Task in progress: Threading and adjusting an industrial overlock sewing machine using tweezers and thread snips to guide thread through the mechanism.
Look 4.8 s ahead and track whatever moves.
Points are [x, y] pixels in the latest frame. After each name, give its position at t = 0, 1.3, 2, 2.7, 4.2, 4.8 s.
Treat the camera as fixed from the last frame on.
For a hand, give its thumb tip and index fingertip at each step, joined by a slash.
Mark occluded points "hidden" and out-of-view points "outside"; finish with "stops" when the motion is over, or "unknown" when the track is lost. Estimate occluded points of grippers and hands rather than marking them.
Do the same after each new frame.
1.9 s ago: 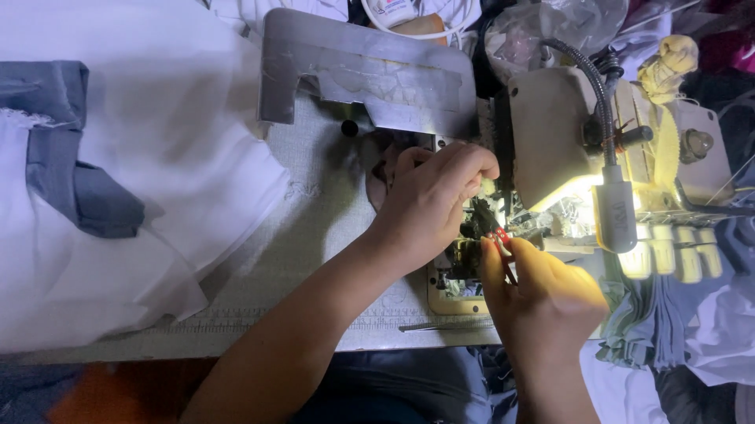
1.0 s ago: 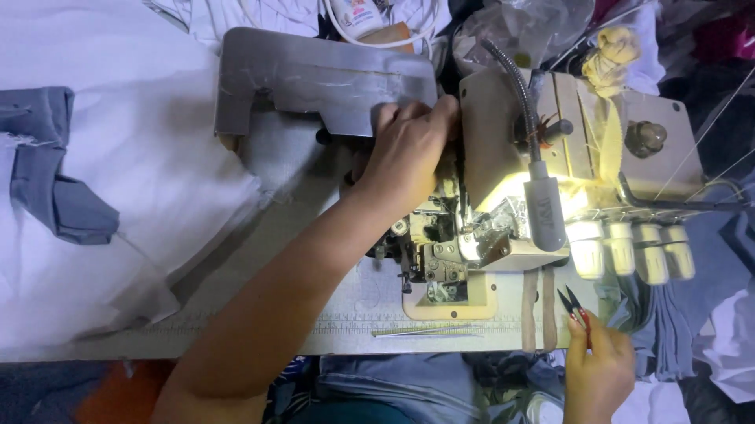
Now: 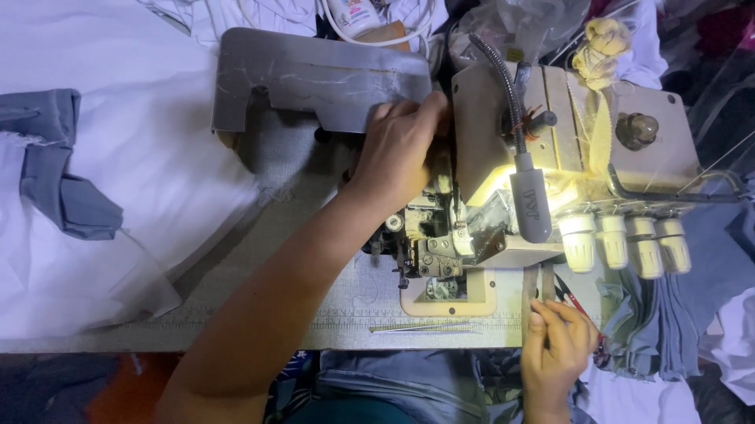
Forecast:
grey metal cloth plate cover: [322, 81] [322, 81] [327, 90] [403, 180] [409, 173] [409, 173]
white thread chain: hidden [371, 180] [426, 336] [366, 251] [393, 161] [390, 153]
left hand: [418, 160]/[444, 108] [326, 169]/[335, 191] [277, 68]/[257, 14] [324, 175]/[330, 151] [382, 207]/[416, 166] [386, 204]/[420, 157]
right hand: [537, 313]/[536, 302] [392, 308]/[406, 291] [421, 318]/[418, 301] [495, 330]/[504, 313] [624, 22]/[627, 23] outside

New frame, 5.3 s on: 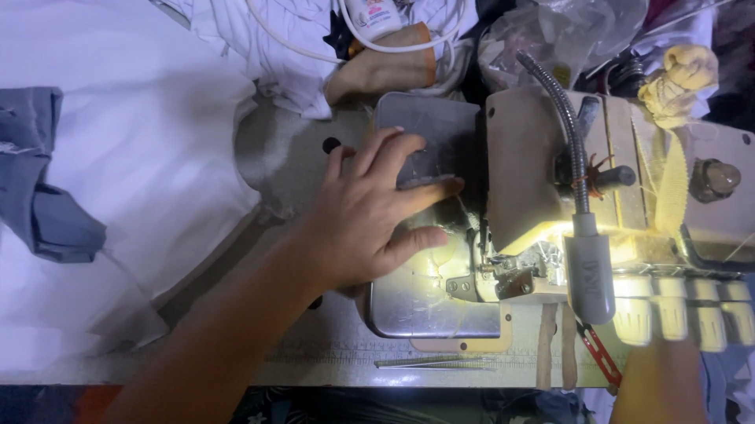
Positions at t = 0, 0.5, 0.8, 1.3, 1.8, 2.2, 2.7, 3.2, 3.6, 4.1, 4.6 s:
red thread snips: [598, 352] [598, 352] [598, 352] [598, 352] [598, 352] [598, 352] [598, 352] [598, 352] [617, 366] [638, 382] [533, 396]
metal tweezers: [434, 364] [434, 364] [434, 364] outside [578, 371] [581, 361] [583, 354] [573, 343] [675, 402] [611, 394] [551, 387]
white thread chain: [422, 183] [433, 174] [428, 176] [412, 196] [411, 190] [412, 189] [425, 183] [406, 186] stops
left hand: [445, 238]/[450, 185] [439, 219]/[451, 174] [440, 227]/[449, 183] [425, 263]/[454, 213] [420, 244]/[437, 204] [420, 242]/[437, 206] [426, 232]/[442, 184] [516, 313]/[532, 327] [503, 360]/[489, 374] [527, 380]/[517, 399] [546, 400]/[518, 414]

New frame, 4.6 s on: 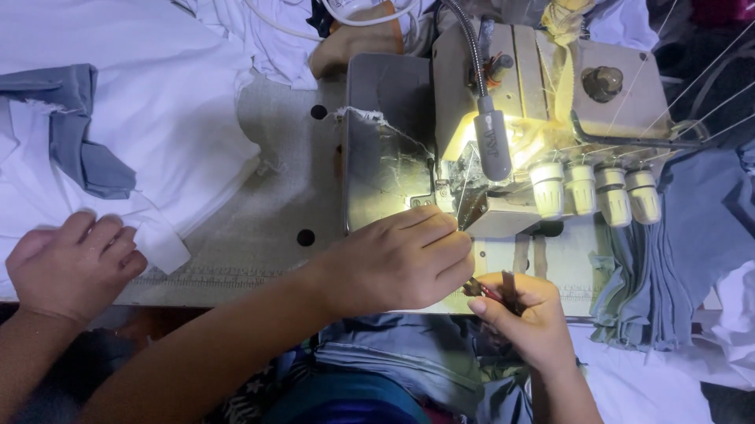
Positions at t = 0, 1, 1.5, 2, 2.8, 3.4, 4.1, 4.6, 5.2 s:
red thread snips: [490, 292] [533, 284] [553, 286] stops
metal tweezers: [510, 292] [513, 297] [515, 300] [519, 321] [467, 287] [470, 228] [427, 158] [424, 152] [425, 151]
left hand: [467, 244]/[450, 261] [388, 215]/[399, 203] [375, 218]/[368, 203] [403, 234]/[409, 225] [415, 236]/[436, 229] [425, 189]/[412, 197] [407, 206]/[402, 211] stops
right hand: [472, 300]/[486, 308] [538, 282]/[535, 278] [515, 328]/[513, 286] [523, 295]/[572, 315] [479, 295]/[525, 313] [520, 252]/[490, 259] [469, 222]/[478, 240] [464, 217]/[478, 236] [463, 218]/[476, 237]

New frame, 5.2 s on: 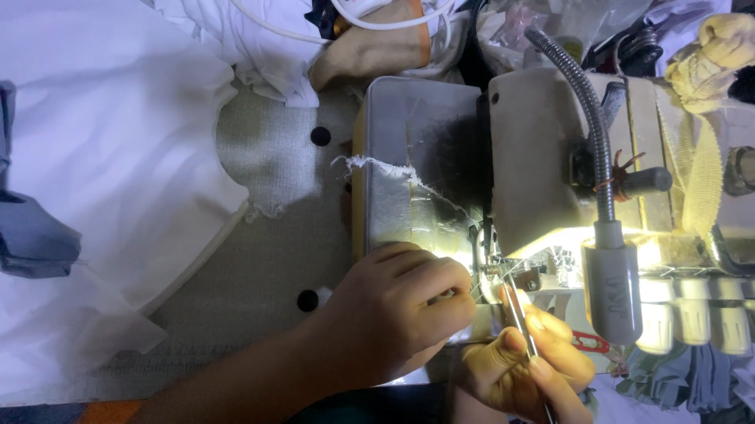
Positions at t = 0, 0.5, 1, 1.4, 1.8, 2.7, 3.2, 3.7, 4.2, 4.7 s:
metal tweezers: [530, 344] [564, 390] [534, 419] [555, 423] [517, 418] outside [519, 352] [515, 343] stops
left hand: [451, 300]/[443, 319] [469, 318]/[492, 292] [492, 375]/[492, 376] [497, 388]/[498, 374] [468, 351]/[455, 359] [455, 332]/[479, 310] [462, 314]/[467, 317] stops
right hand: [526, 336]/[542, 363] [554, 364]/outside [545, 414]/outside [531, 362]/[508, 395] [534, 402]/[524, 413] [573, 392]/[571, 401] [522, 350]/[531, 374] [520, 345]/[532, 360] stops

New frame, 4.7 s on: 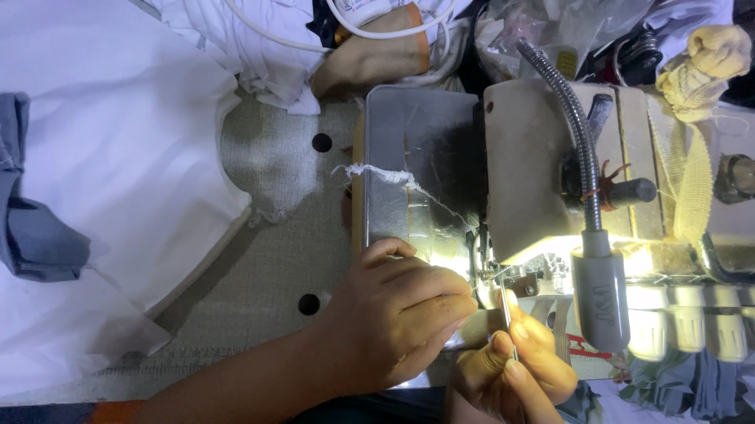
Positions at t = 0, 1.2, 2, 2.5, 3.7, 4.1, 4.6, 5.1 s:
metal tweezers: [513, 344] [514, 341] [515, 344] [551, 347] [555, 363] [535, 353] [579, 383] [567, 368]
left hand: [462, 310]/[464, 313] [467, 345]/[484, 327] [465, 353]/[469, 326] [461, 348]/[466, 319] [442, 292]/[458, 292] [426, 288]/[442, 299] [441, 295]/[474, 301] [445, 288]/[453, 280]
right hand: [513, 344]/[525, 361] [512, 335]/[518, 359] [515, 339]/[523, 354] [561, 353]/[555, 345] [561, 354]/[553, 379] [497, 296]/[518, 318] [552, 355]/[587, 377] [593, 392]/[589, 350]

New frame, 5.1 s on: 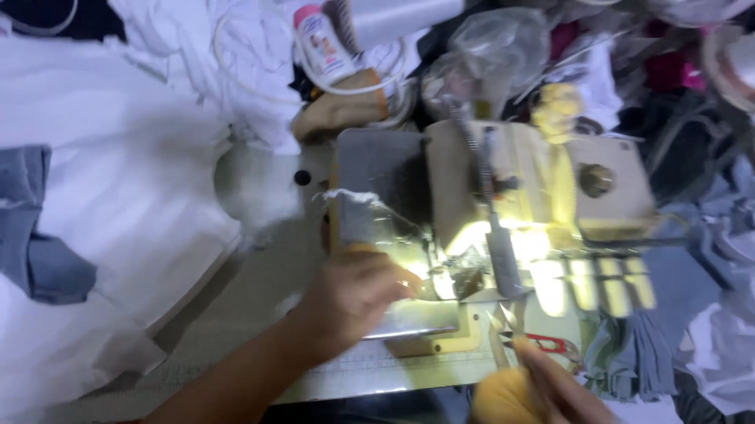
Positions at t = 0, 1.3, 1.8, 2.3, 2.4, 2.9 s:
red thread snips: [541, 343] hidden [551, 359] [481, 397] [442, 374] [456, 386]
white thread chain: [360, 198] [360, 198] [412, 232] [367, 288] [368, 296] hidden
left hand: [403, 287]/[409, 280] [213, 214]/[222, 192] [393, 209]/[393, 219] [342, 281]/[344, 283] [347, 285]/[344, 292] [348, 319]/[353, 329]
right hand: [554, 389]/[548, 352] [545, 280]/[546, 267] [542, 342]/[545, 328] [465, 357]/[474, 324] [423, 335]/[437, 313] [435, 341]/[449, 320]

